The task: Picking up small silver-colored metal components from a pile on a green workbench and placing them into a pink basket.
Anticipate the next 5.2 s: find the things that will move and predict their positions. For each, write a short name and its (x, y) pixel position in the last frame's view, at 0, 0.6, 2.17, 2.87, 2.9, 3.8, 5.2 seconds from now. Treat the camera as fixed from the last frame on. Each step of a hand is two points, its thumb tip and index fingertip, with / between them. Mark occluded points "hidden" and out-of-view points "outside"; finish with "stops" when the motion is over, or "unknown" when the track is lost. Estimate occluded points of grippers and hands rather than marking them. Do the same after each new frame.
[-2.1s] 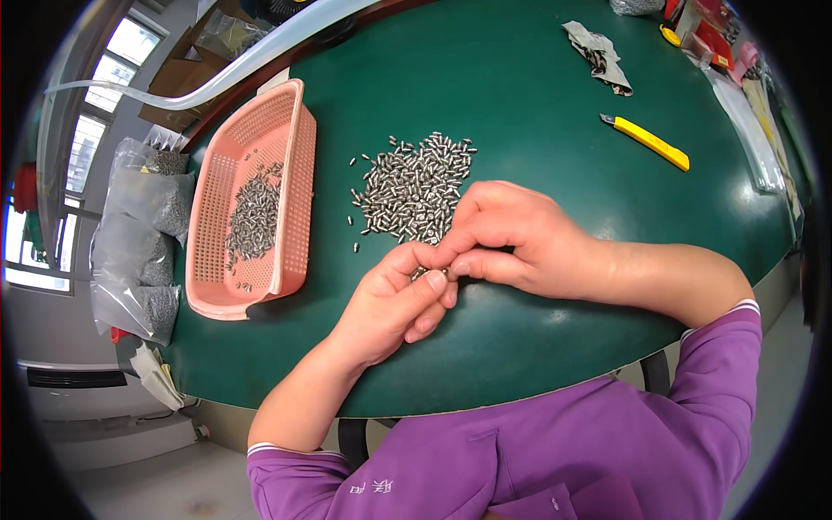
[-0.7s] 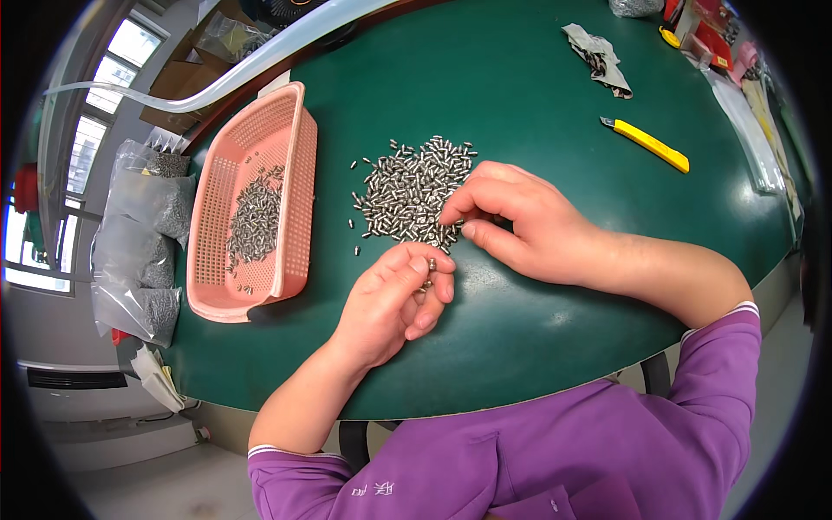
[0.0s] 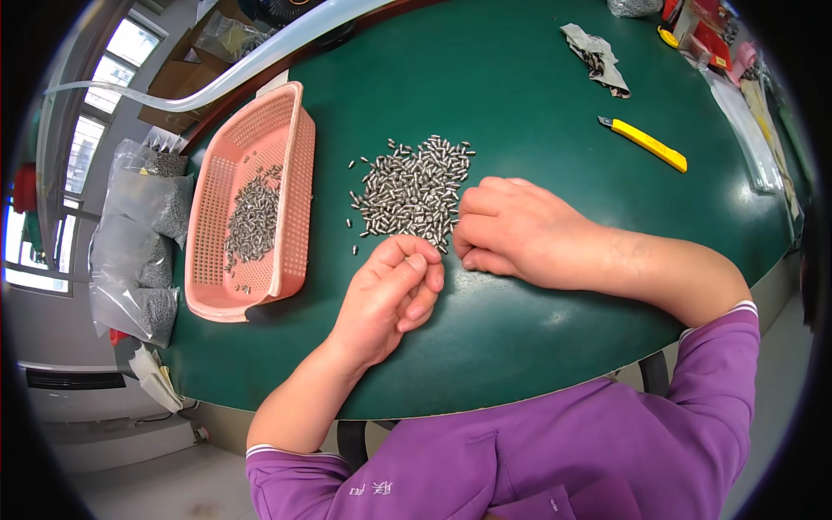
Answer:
left hand: (416, 251)/(435, 254) (422, 258)/(440, 271) (406, 243)/(439, 258) (435, 267)/(441, 260) (433, 264)/(442, 261) (437, 266)/(449, 266) (440, 271)/(443, 255)
right hand: (474, 261)/(472, 250) (471, 226)/(459, 217) (475, 223)/(467, 214) (456, 260)/(445, 249) (459, 252)/(448, 239) (462, 269)/(461, 251) (452, 266)/(446, 254)

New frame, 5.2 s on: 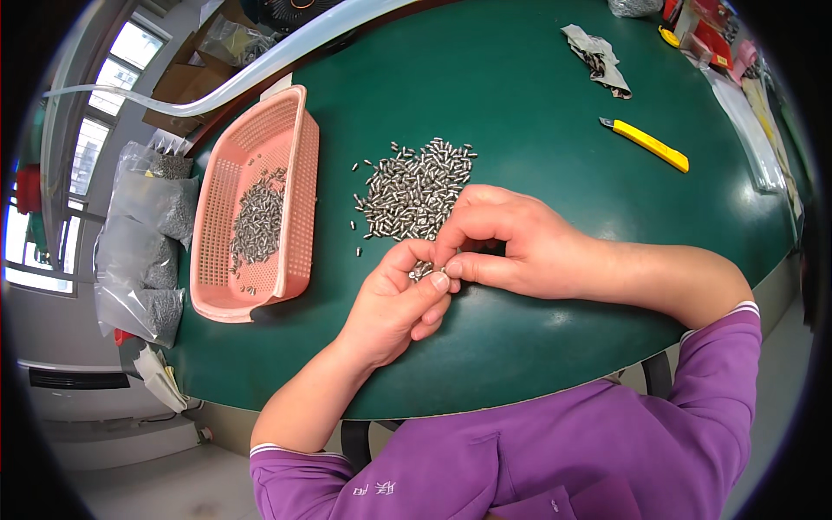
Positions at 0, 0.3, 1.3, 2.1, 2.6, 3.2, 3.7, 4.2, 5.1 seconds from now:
handful of small silver metal components: (420, 270) (426, 290) (422, 275) (428, 285) (423, 274) (426, 284) (426, 284) (423, 273) (429, 288)
left hand: (442, 272)/(446, 257) (425, 257)/(444, 264) (445, 274)/(449, 268) (417, 251)/(451, 268) (438, 267)/(450, 266) (414, 250)/(449, 267) (416, 250)/(449, 265) (443, 270)/(450, 264) (425, 255)/(449, 267)
right hand: (454, 267)/(448, 256) (469, 229)/(459, 220) (459, 275)/(452, 263) (477, 226)/(471, 213) (458, 272)/(453, 258) (488, 201)/(464, 187) (482, 227)/(470, 214) (459, 267)/(450, 258) (468, 230)/(463, 224)

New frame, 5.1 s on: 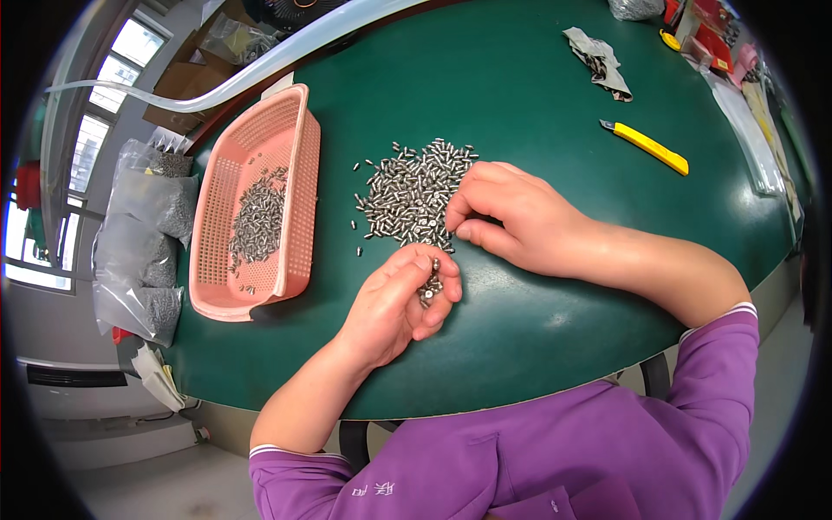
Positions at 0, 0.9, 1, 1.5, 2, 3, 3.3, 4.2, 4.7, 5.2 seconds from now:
handful of small silver metal components: (429, 289) (428, 286) (427, 285) (423, 273) (422, 282) (413, 281) (415, 278) (420, 269) (423, 284) (417, 266)
left hand: (425, 255)/(449, 268) (419, 252)/(443, 270) (419, 251)/(444, 272) (439, 266)/(446, 264) (411, 247)/(440, 265) (418, 242)/(431, 249) unknown
right hand: (469, 231)/(464, 224) (474, 225)/(459, 216) (472, 228)/(461, 219) (458, 269)/(455, 253) (474, 226)/(464, 215) (482, 225)/(473, 218) (479, 219)/(464, 215) (458, 258)/(449, 248) (473, 225)/(461, 220) (454, 251)/(447, 251)

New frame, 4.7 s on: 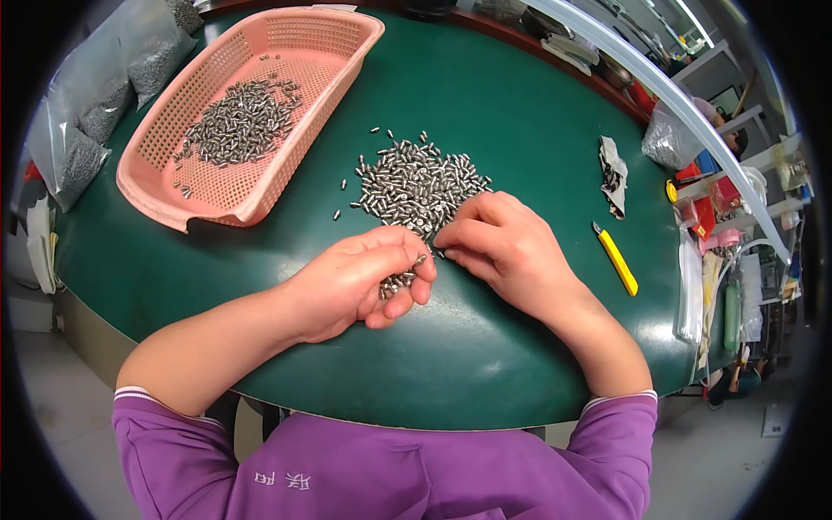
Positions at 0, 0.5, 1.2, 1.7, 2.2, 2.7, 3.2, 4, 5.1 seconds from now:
handful of small silver metal components: (397, 282) (402, 262) (398, 281) (399, 260) (394, 285) (396, 261) (391, 269) (393, 280) (394, 275)
left hand: (414, 249)/(426, 269) (432, 273)/(438, 268) (415, 250)/(432, 267) (428, 264)/(435, 266) (421, 253)/(432, 267) (421, 254)/(427, 262) (424, 251)/(432, 261) (418, 249)/(425, 259) (414, 240)/(426, 258)
right hand: (461, 249)/(456, 239) (449, 267)/(444, 263) (456, 261)/(451, 247) (449, 259)/(447, 253) (463, 231)/(459, 221) (452, 250)/(451, 236) (463, 231)/(458, 214) (460, 239)/(462, 228) (461, 238)/(459, 226)

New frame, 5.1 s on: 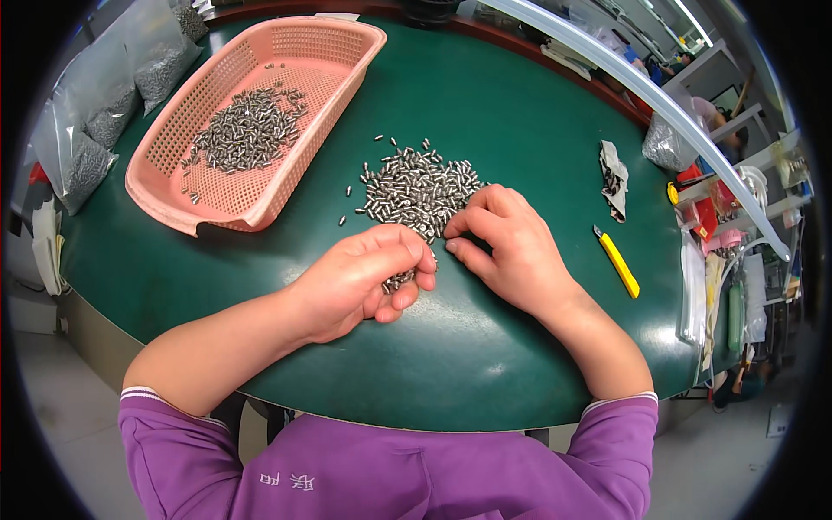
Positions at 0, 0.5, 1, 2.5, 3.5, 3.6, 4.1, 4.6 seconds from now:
handful of small silver metal components: (398, 279) (403, 263) (400, 282) (398, 287) (402, 283) (402, 282) (399, 279) (402, 264)
left hand: (417, 245)/(429, 263) (433, 264)/(435, 271) (417, 246)/(437, 266) (427, 253)/(433, 269) (418, 251)/(436, 267) (417, 250)/(435, 267) (414, 242)/(429, 265) (431, 267)/(430, 267)
right hand: (463, 244)/(461, 231) (446, 272)/(443, 258) (476, 221)/(474, 211) (458, 249)/(459, 238) (504, 202)/(506, 194) (501, 207)/(502, 198) (465, 235)/(468, 225) (450, 260)/(455, 251)

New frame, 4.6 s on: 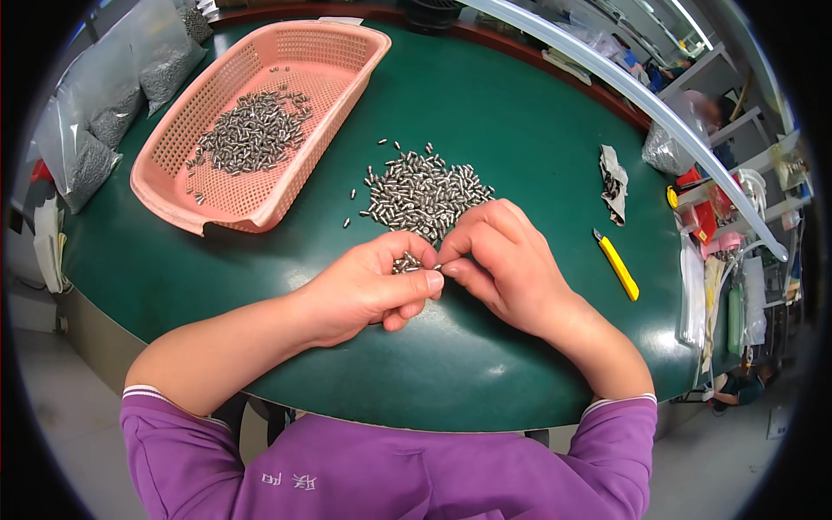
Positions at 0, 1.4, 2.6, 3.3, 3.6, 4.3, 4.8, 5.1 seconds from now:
handful of small silver metal components: (406, 265) (397, 275) hidden hidden (401, 276) (404, 277) (410, 271) (405, 293)
left hand: (434, 269)/(433, 269) (426, 253)/(431, 265) unknown
right hand: (453, 262)/(458, 252) (475, 230)/(478, 222) (497, 213)/(478, 182) (487, 229)/(465, 204) (505, 219)/(487, 195) (486, 235)/(486, 226) (449, 284)/(446, 269) (479, 252)/(472, 232)

